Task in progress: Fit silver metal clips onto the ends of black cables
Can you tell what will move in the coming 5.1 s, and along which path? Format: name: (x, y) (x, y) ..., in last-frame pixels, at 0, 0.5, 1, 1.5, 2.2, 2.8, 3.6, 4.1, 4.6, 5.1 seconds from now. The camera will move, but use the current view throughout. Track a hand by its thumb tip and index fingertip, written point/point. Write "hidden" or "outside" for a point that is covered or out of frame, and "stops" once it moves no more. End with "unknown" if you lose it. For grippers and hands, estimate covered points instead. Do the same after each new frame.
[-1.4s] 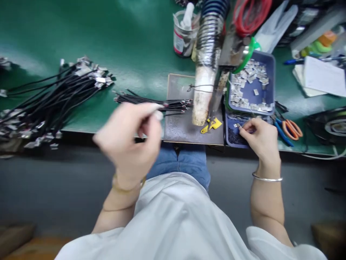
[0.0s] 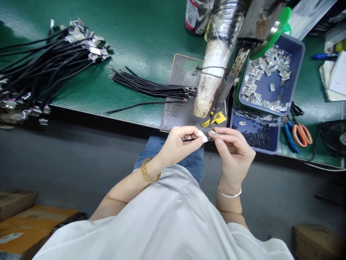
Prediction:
black cable: (185, 140) (186, 138) (188, 131) (189, 127) (188, 128) (187, 132) (188, 127) (189, 127) (189, 129) (187, 135)
silver metal clip: (213, 133) (215, 130) (208, 129) (208, 127) (208, 127) (211, 129) (212, 125) (212, 128) (210, 129) (217, 134)
left hand: (210, 142)/(204, 145) (207, 138)/(207, 140) (206, 130)/(206, 134) (205, 126)/(206, 131) (206, 127)/(206, 131) (205, 132)/(206, 137) (205, 126)/(207, 132) (205, 127)/(206, 134) (203, 129)/(207, 133) (207, 135)/(206, 137)
right hand: (213, 139)/(213, 137) (216, 139)/(217, 136) (210, 136)/(212, 139) (209, 134)/(209, 137) (210, 134)/(211, 137) (213, 134)/(214, 134) (212, 130)/(213, 133) (211, 134)/(213, 136) (208, 136)/(210, 138) (217, 136)/(221, 139)

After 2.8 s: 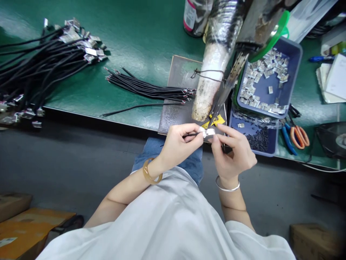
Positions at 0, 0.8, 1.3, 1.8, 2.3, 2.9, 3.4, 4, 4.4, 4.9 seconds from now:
black cable: (186, 136) (186, 132) (187, 132) (186, 134) (186, 139) (182, 147) (185, 148) (186, 146) (179, 146) (176, 146)
silver metal clip: (210, 132) (210, 129) (210, 131) (209, 133) (216, 138) (207, 144) (217, 152) (215, 135) (212, 136) (211, 137)
left hand: (204, 135)/(205, 141) (204, 129)/(206, 135) (203, 130)/(205, 137) (202, 133)/(206, 137) (206, 139)/(204, 140) (201, 147)/(204, 148) (211, 153)/(211, 154) (208, 144)/(205, 146) (203, 145)/(204, 149) (201, 144)/(201, 150)
right hand: (212, 138)/(213, 138) (211, 133)/(212, 136) (210, 137)/(212, 140) (207, 139)/(209, 142) (216, 140)/(220, 143) (207, 146)/(207, 149) (248, 130)/(249, 133) (242, 136)/(246, 138) (215, 142)/(216, 141) (214, 142)/(215, 141)

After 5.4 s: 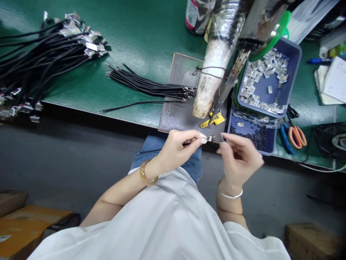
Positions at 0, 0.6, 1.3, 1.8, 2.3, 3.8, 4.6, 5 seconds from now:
black cable: (176, 144) (174, 139) (173, 134) (159, 146) (201, 157) (184, 140) (188, 139) (187, 141)
silver metal clip: (211, 138) (208, 131) (210, 129) (106, 136) hidden hidden hidden hidden
silver metal clip: hidden hidden hidden hidden hidden (269, 90) (216, 134) (209, 134)
left hand: (206, 139)/(205, 144) (202, 132)/(207, 136) (202, 129)/(206, 133) (198, 160)/(196, 165) (203, 180)/(201, 186) (204, 144)/(202, 141) (213, 140)/(207, 141) (207, 140)/(205, 142)
right hand: (227, 141)/(228, 136) (210, 136)/(210, 137) (210, 134)/(210, 136) (230, 146)/(234, 152) (201, 156)/(204, 163) (270, 91)/(271, 92) (217, 141)/(218, 142) (210, 140)/(209, 138)

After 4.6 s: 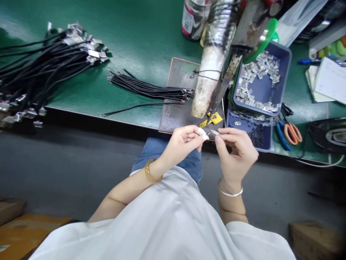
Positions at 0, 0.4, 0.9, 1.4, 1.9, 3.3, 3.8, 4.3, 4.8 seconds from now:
black cable: (188, 139) (187, 141) (187, 141) (186, 139) (187, 138) (188, 128) stops
silver metal clip: (215, 133) (208, 133) (206, 132) (208, 134) (210, 132) (208, 125) stops
left hand: (211, 138)/(206, 140) (207, 139)/(205, 141) (209, 139)/(205, 145) (209, 138)/(203, 140) (206, 140)/(203, 141) (204, 126)/(205, 131) (204, 127)/(206, 130) (204, 126)/(204, 131) (203, 130)/(204, 133)
right hand: (216, 139)/(216, 140) (209, 139)/(208, 137) (210, 140)/(208, 139) (210, 141)/(213, 141) (212, 141)/(212, 140) (208, 134)/(210, 133) stops

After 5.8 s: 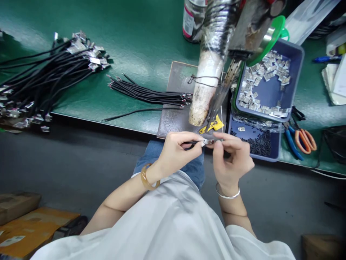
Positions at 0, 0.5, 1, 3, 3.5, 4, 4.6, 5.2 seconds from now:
black cable: (187, 143) (185, 150) (183, 145) (164, 138) (38, 59) (57, 71) stops
black cable: (142, 110) (142, 110) (142, 110) (142, 110) (142, 110) (136, 118) (181, 146) (183, 146)
silver metal clip: (211, 142) (212, 142) (208, 143) (186, 133) (145, 104) (103, 74) stops
thin silver solder wire: hidden hidden (236, 127) (245, 116) hidden hidden hidden hidden
left hand: (201, 143)/(207, 145) (200, 149)/(197, 154) (200, 146)/(203, 148) (174, 134)/(180, 136) (84, 40)/(69, 31) (164, 116)/(166, 119) (203, 147)/(200, 150) (208, 148)/(202, 152)
right hand: (213, 143)/(218, 143) (212, 148)/(209, 147) (250, 155)/(253, 150) (253, 148)/(259, 146) (241, 129)/(242, 133) (245, 129)/(247, 134) (211, 147)/(211, 146) (212, 150)/(209, 148)

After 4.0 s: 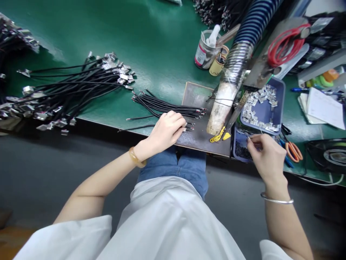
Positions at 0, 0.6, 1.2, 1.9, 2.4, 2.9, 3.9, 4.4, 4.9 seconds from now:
black cable: (154, 126) (199, 152) (201, 152) (199, 147) (201, 144) (201, 145) (200, 144) (200, 149) (199, 146)
silver metal clip: hidden (225, 146) (223, 147) (218, 144) (219, 141) (219, 143) (220, 143) (221, 145) (220, 142)
left hand: (184, 125)/(184, 128) (221, 152)/(217, 155) (226, 152)/(219, 156) (217, 145)/(217, 149) (217, 141)/(217, 146) (216, 144)/(216, 149) (216, 142)/(217, 148) (217, 147)/(216, 147) (216, 144)/(217, 144)
right hand: (249, 140)/(251, 143) (226, 152)/(226, 152) (226, 155)/(225, 153) (220, 150)/(222, 151) (220, 149)/(223, 150) (220, 151)/(222, 153) (221, 149)/(223, 152) (222, 149)/(225, 151) (221, 146)/(223, 148)

